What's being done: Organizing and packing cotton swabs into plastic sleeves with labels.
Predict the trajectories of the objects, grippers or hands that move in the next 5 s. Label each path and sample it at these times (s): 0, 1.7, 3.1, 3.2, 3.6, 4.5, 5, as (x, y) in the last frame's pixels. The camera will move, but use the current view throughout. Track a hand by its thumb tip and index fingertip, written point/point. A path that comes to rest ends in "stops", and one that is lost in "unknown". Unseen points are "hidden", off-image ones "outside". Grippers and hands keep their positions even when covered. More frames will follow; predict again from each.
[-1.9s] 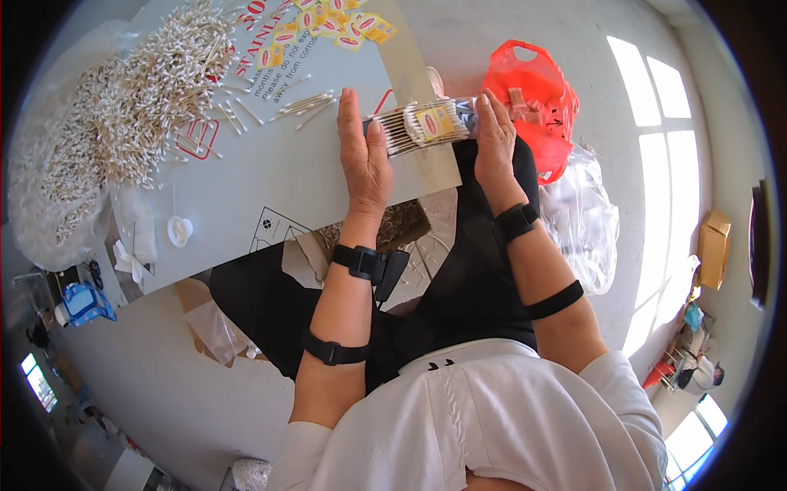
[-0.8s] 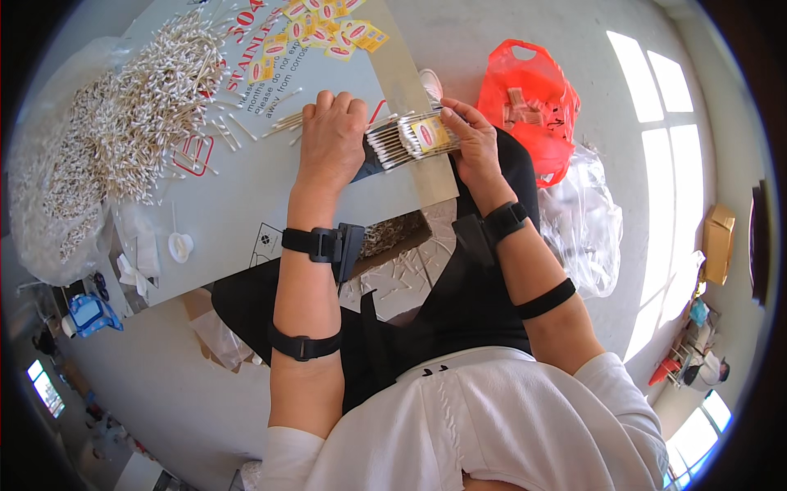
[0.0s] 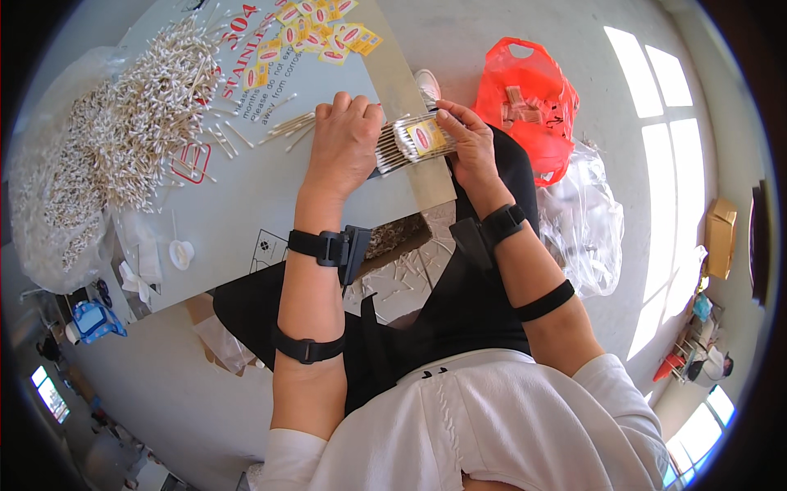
left hand: (363, 131)/(372, 128) (372, 127)/(380, 127) (384, 121)/(390, 122) (385, 120)/(391, 120) (382, 124)/(382, 125) (365, 124)/(369, 125) (376, 126)/(379, 126)

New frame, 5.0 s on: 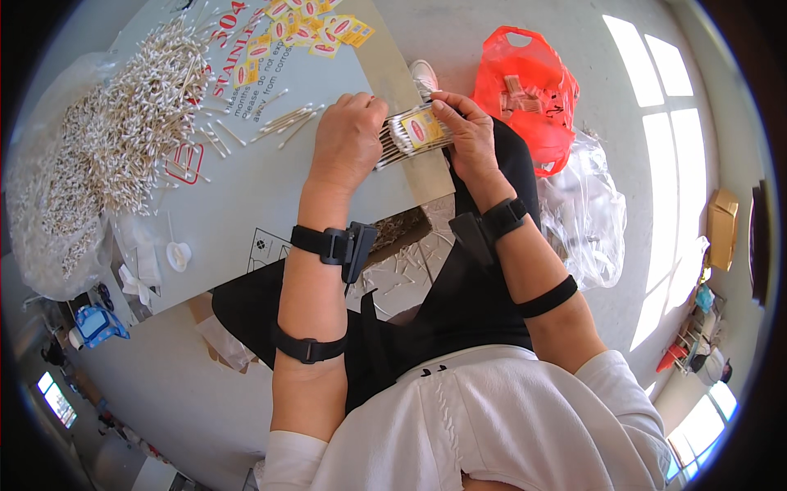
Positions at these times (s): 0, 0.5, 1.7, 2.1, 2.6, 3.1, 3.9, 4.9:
clear swab sleeve with yellow label: (423, 129) (422, 129) (423, 128) (426, 126) (431, 125) (428, 125) (456, 122) (456, 122)
left hand: (370, 119)/(374, 119) (370, 118)/(367, 100) (374, 121)/(357, 93) (385, 111)/(370, 85) (388, 133)/(373, 103) (397, 125)/(377, 96) (285, 142)/(276, 131) (278, 140)/(273, 132)
right hand: (435, 102)/(432, 94) (438, 100)/(431, 94) (457, 99)/(452, 89) (434, 102)/(438, 89) (465, 107)/(452, 96) (454, 86)/(426, 99) (400, 118)/(405, 110) (330, 133)/(329, 121)

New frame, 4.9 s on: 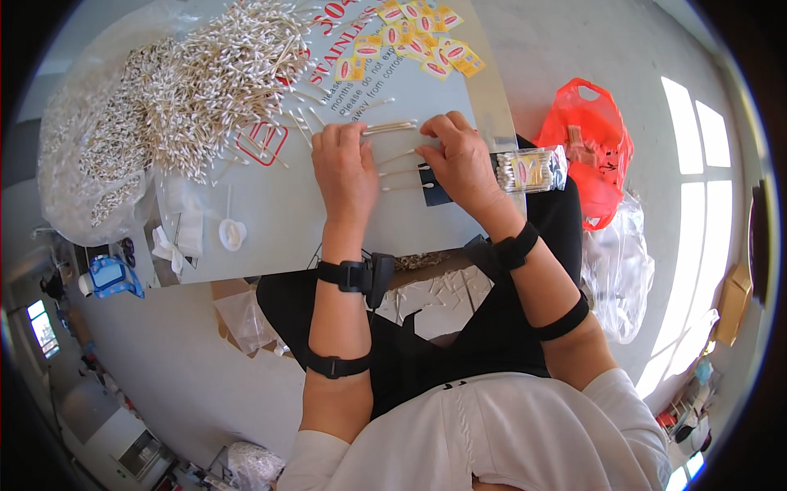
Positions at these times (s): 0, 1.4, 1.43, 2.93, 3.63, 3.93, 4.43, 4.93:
small bunch of cotton swabs: (390, 128) (395, 167) (395, 168) (398, 175) (403, 162) (412, 169) (419, 171) (421, 162)
left hand: (369, 144)/(368, 135) (332, 154)/(324, 157) (338, 153)/(331, 156) (358, 117)/(357, 116) (362, 134)/(359, 111) (355, 149)/(355, 123) (438, 208)/(413, 157) (417, 165)/(397, 123)
right hand: (423, 151)/(426, 140) (417, 150)/(418, 149) (418, 151)/(419, 151) (420, 160)/(423, 158) (425, 131)/(421, 107) (448, 137)/(439, 113) (478, 134)/(459, 118) (473, 150)/(457, 126)

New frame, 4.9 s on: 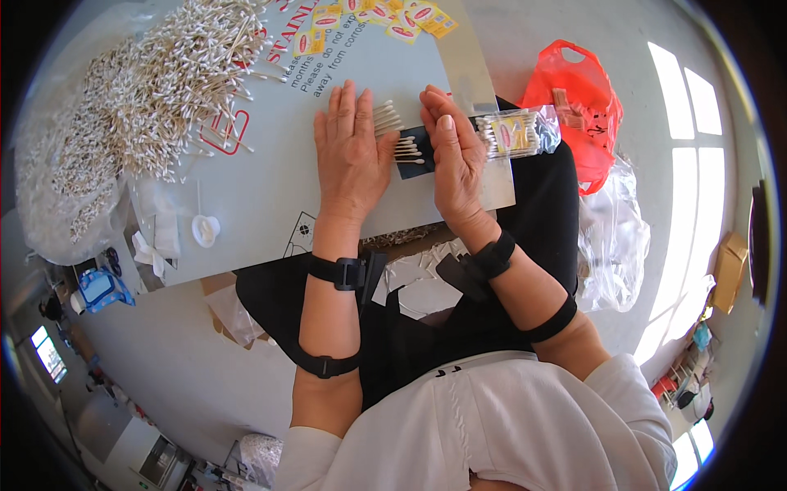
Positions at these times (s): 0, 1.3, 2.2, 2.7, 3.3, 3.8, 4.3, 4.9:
left hand: (390, 137)/(364, 94) (320, 134)/(321, 102) unknown
right hand: (449, 115)/(430, 91) (447, 105)/(431, 82) (430, 157)/(431, 154) (432, 152)/(430, 143) (430, 151)/(431, 147) (430, 146)/(424, 134) stops

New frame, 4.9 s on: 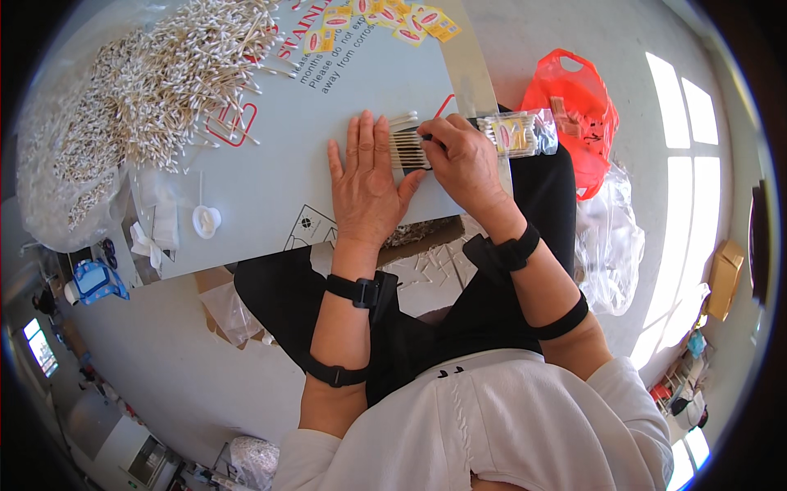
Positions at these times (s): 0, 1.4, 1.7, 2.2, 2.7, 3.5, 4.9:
small bunch of cotton swabs: (402, 144) (396, 156) (389, 156) (389, 156) (389, 156) (389, 156) (395, 148)
left hand: (420, 171)/(380, 118) (379, 129)/(375, 122) (368, 131)/(366, 125) (257, 87)/(254, 97) (279, 92)/(275, 101) (280, 97)/(270, 105) (356, 121)/(353, 101)
right hand: (426, 142)/(423, 132) (409, 201)/(412, 196) (400, 217)/(406, 212) (404, 214)/(408, 212) (405, 212)/(409, 209) (405, 213)/(411, 210) (445, 125)/(440, 104)

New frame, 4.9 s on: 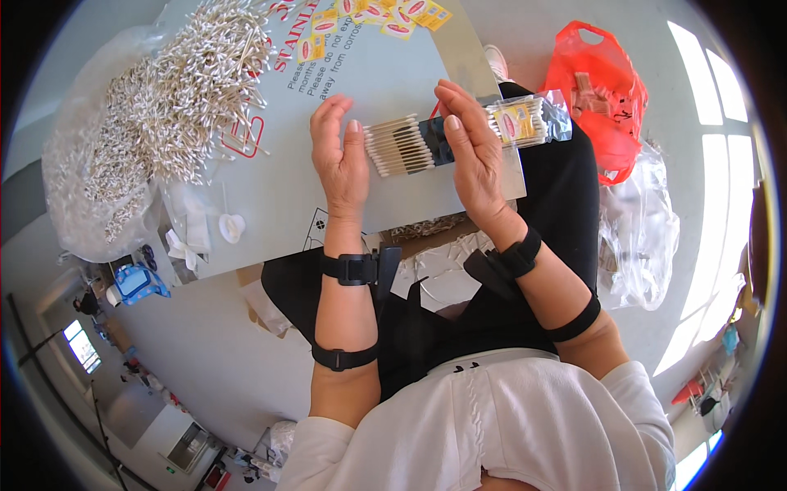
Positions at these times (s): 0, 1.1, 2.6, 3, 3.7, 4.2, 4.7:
right hand: (444, 119)/(438, 97) (451, 161)/(446, 155) (449, 159)/(443, 147) (444, 160)/(442, 151) (442, 152)/(437, 139) (441, 149)/(435, 131) (439, 146)/(434, 128)

